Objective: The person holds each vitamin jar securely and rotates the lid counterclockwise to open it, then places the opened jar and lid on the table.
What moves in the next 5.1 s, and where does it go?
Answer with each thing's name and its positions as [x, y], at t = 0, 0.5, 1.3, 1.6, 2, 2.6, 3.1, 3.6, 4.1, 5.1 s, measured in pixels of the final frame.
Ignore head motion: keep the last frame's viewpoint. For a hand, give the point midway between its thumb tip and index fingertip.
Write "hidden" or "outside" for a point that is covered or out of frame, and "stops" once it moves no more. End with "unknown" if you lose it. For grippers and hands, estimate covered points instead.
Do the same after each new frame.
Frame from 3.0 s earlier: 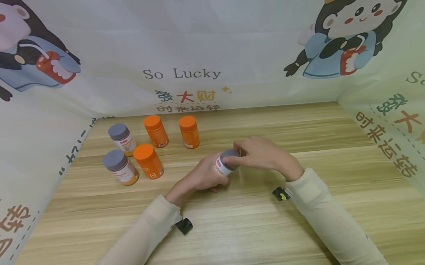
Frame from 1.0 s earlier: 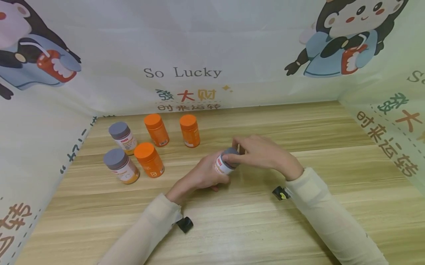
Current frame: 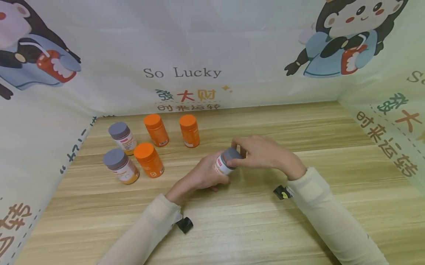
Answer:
gray lid with orange interior: [231, 155] [231, 155] [232, 156] [232, 156] [231, 156] [231, 156] [231, 156] [230, 155] [232, 156] [243, 147]
right hand: [225, 157] [226, 158] [227, 158] [228, 158] [226, 157] [223, 155] [221, 154] [220, 154] [223, 158] [232, 149]

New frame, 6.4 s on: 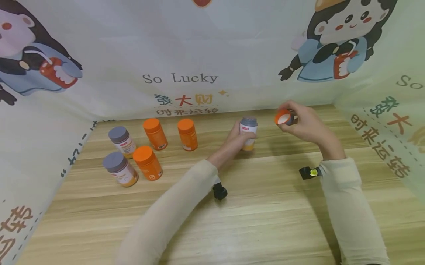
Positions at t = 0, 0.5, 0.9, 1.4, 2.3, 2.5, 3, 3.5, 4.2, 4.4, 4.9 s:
white-labelled vitamin jar: [248, 133] [263, 128] stops
gray lid with orange interior: [284, 119] [292, 118] [292, 122] [288, 126] [281, 136] stops
orange vitamin jar: [188, 137] [188, 137] [188, 137] [188, 137] [188, 137] [188, 137] [188, 137] [189, 135] [198, 140] [204, 149] [216, 167]
orange lid: [186, 124] [186, 124] [186, 124] [186, 124] [186, 124] [186, 124] [186, 124] [187, 124] [197, 125] [205, 133] [221, 151]
left hand: [245, 128] [258, 125] [260, 124] [253, 130] [215, 143] [203, 143] [185, 134] [190, 129] [200, 135] [207, 144] [223, 161]
right hand: [269, 120] [277, 117] [277, 120] [274, 123] [268, 134] [272, 130] [259, 131] [237, 148] [233, 154] [232, 152] [222, 147]

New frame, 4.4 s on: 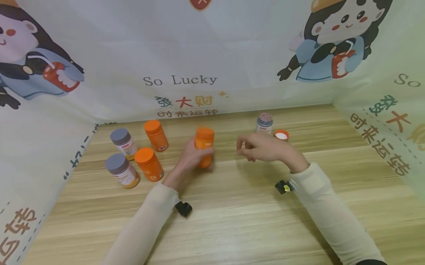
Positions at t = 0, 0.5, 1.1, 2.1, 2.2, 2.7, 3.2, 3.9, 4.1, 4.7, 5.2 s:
orange vitamin jar: [205, 149] [216, 167] [222, 170] [221, 167] [220, 168] [223, 167] stops
orange lid: [205, 134] [221, 151] [228, 155] [227, 153] [226, 153] [229, 155] stops
left hand: [207, 145] [223, 162] [228, 170] stops
right hand: [232, 152] [222, 148] [221, 157] [222, 155] [221, 156] [225, 156] [225, 157] stops

